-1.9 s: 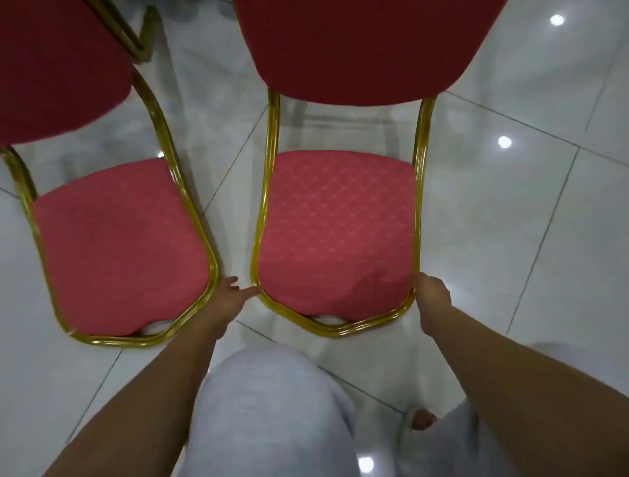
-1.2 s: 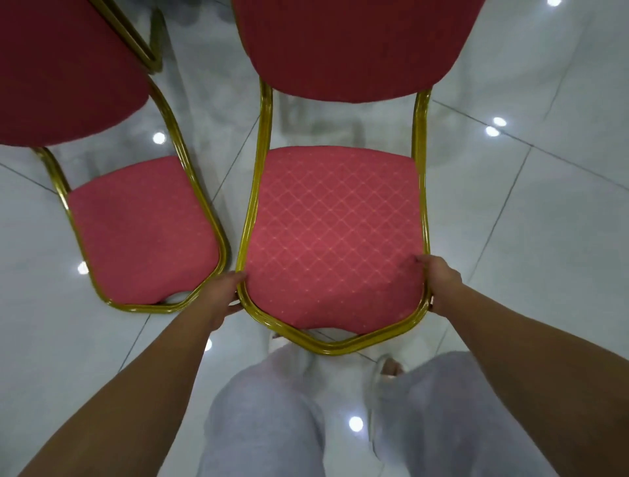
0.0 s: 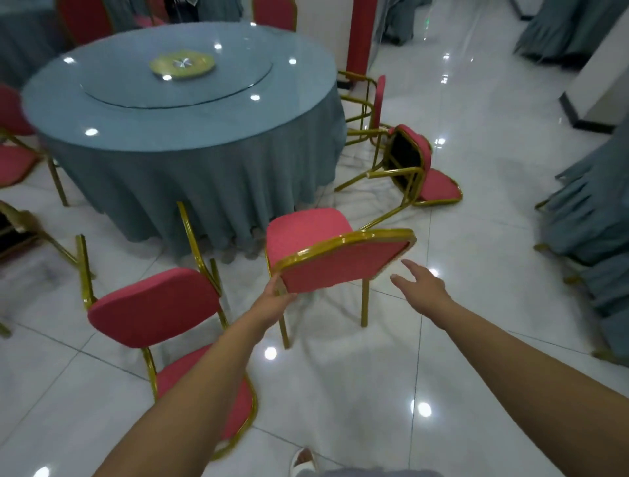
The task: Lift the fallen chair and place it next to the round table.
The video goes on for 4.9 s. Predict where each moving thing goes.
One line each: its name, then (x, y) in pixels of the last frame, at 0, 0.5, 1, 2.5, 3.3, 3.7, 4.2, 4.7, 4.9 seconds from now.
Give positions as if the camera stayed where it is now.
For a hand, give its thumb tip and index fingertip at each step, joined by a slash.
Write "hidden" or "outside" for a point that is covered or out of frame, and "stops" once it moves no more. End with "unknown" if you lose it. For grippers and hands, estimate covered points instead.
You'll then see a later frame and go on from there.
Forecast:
red padded chair with gold frame: (324, 258) (286, 246) stops
red padded chair with gold frame: (177, 344) (177, 344) (177, 344) (177, 344) (176, 362) (133, 347) (80, 292) (225, 260) (225, 260)
left hand: (299, 292)/(286, 271) (213, 375)/(205, 373) outside (160, 438)/(154, 447) (137, 454)/(138, 457) (58, 454)/(54, 474) outside outside outside
right hand: (392, 272)/(402, 259) (304, 336)/(316, 327) (214, 360)/(225, 353) (226, 391)/(245, 389) (214, 395)/(227, 385) (193, 391)/(215, 361) (123, 286)/(127, 289) outside outside

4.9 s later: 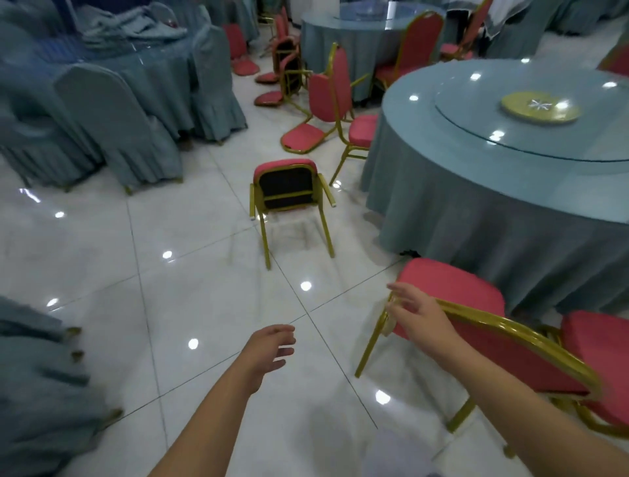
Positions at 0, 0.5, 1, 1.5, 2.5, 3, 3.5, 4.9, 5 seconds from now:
red padded chair with gold frame: (287, 189) (287, 189) (287, 189) (287, 189) (289, 186) (289, 189) (285, 167) (295, 179) (295, 179)
left hand: (291, 336)/(296, 332) (244, 233)/(247, 232) (218, 181)/(221, 182) (231, 139)/(233, 144) (265, 168)/(261, 173) (269, 173)/(264, 182) (264, 153)/(257, 162) (218, 148)/(213, 149) (213, 143)/(211, 143)
right hand: (386, 303)/(384, 284) (321, 213)/(321, 210) (280, 158)/(283, 160) (290, 133)/(291, 135) (304, 169)/(308, 172) (302, 171)/(311, 178) (300, 149)/(312, 155) (251, 136)/(260, 128) (253, 130)/(263, 125)

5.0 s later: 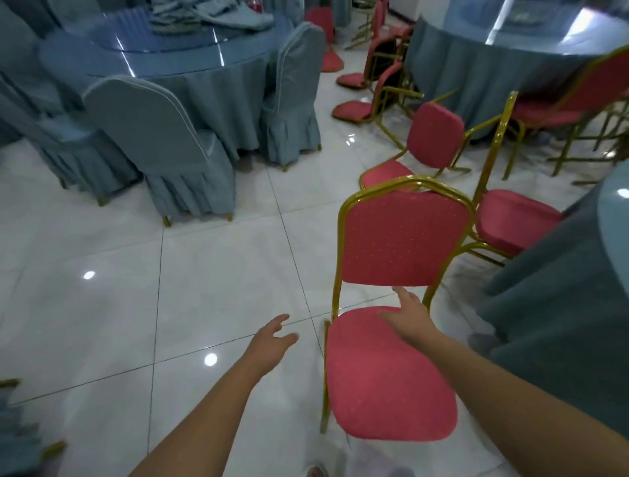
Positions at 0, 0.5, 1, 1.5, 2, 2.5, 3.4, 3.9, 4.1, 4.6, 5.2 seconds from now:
left hand: (298, 335)/(290, 315) (302, 250)/(307, 245) (342, 157)/(346, 155) (378, 120)/(381, 119) (428, 92)/(433, 91) (478, 75)/(483, 75) (598, 75)/(600, 80) outside outside outside outside
right hand: (377, 309)/(393, 287) (397, 187)/(403, 180) (378, 135)/(383, 129) (425, 109)/(435, 113) (457, 92)/(467, 96) (497, 65)/(502, 68) (607, 94)/(609, 98) outside outside outside outside

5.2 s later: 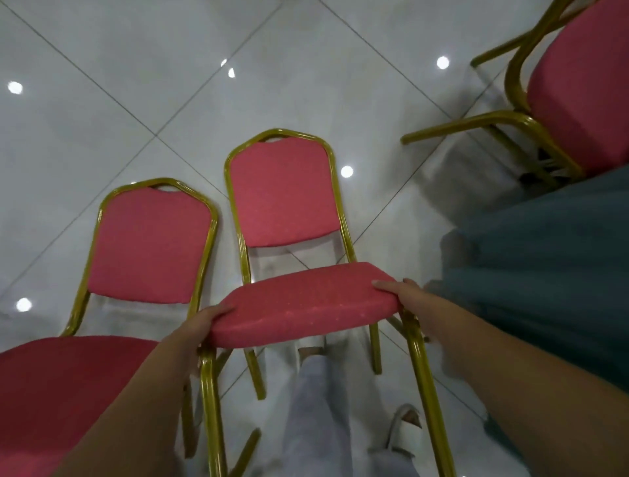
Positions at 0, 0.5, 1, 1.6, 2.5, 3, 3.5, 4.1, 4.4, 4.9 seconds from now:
red padded chair with gold frame: (300, 266) (307, 252) (328, 140) (354, 188) (418, 282) (464, 329) (464, 329) (464, 329) (464, 329) hidden
left hand: (239, 308)/(228, 325) (247, 294)/(240, 296) (244, 165)/(233, 160) (274, 322)/(237, 297) outside/(444, 462) outside unknown
right hand: (367, 285)/(392, 287) (381, 271)/(387, 261) (437, 162)/(435, 152) (462, 329)/(485, 317) (551, 402)/(559, 357) outside unknown

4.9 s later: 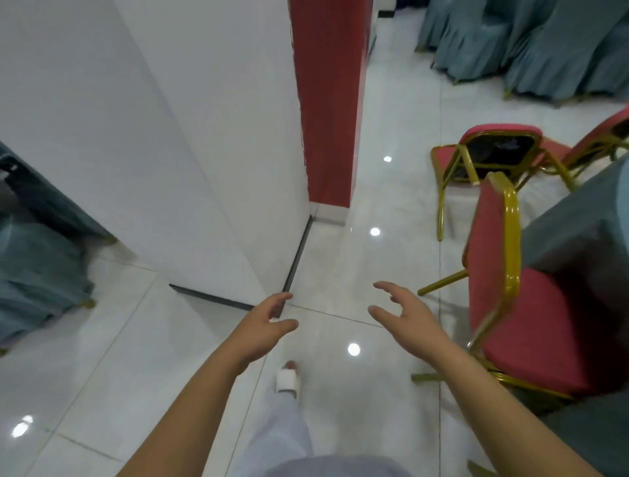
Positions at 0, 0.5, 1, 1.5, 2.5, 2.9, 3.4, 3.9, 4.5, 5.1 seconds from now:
red padded chair with gold frame: (491, 157) (491, 157) (491, 157) (491, 157) (491, 157) (491, 157) (491, 157) (491, 157) (465, 151) (502, 71)
left hand: (297, 318)/(295, 290) (358, 166)/(362, 155) (423, 107)/(428, 104) (458, 77)/(460, 79) (506, 15)/(509, 17) (535, 38)/(538, 42) (514, 68)/(512, 73) (482, 137)/(485, 143) (482, 138)/(480, 141) (516, 56)/(514, 56)
right hand: (370, 305)/(373, 282) (409, 173)/(419, 166) (466, 112)/(476, 112) (493, 77)/(500, 77) (524, 29)/(530, 33) (533, 47)/(537, 54) (488, 72)/(483, 77) (448, 135)/(436, 142) (441, 133)/(436, 138) (463, 53)/(452, 64)

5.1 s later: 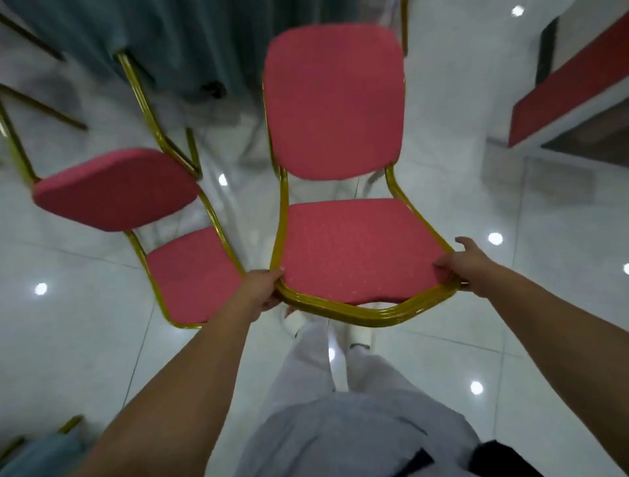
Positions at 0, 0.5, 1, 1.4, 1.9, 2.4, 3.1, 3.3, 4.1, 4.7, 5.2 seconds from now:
red padded chair with gold frame: (342, 197) (343, 128) (329, 68) (329, 68) (329, 68) (329, 68) (329, 68) (329, 68) hidden hidden hidden
red padded chair with gold frame: (162, 231) (162, 231) (162, 231) (162, 231) (162, 231) (162, 231) (152, 226) (135, 223) (80, 251) (93, 251) (99, 247)
left hand: (283, 268)/(283, 275) (289, 161)/(289, 163) (274, 77)/(254, 80) (171, 245)/(176, 252) (114, 292)/(132, 290) (69, 210)/(83, 223) (77, 171)/(59, 191) (54, 173)/(37, 194) outside (77, 246)/(111, 231) (69, 231)/(80, 226)
right hand: (434, 264)/(452, 242) (442, 146)/(437, 151) (351, 42)/outside (228, 172)/(205, 136) (151, 187)/(139, 150) (111, 132)/(109, 117) (115, 162)/(119, 159) (89, 161)/(93, 158) (41, 205)/(48, 203) outside outside

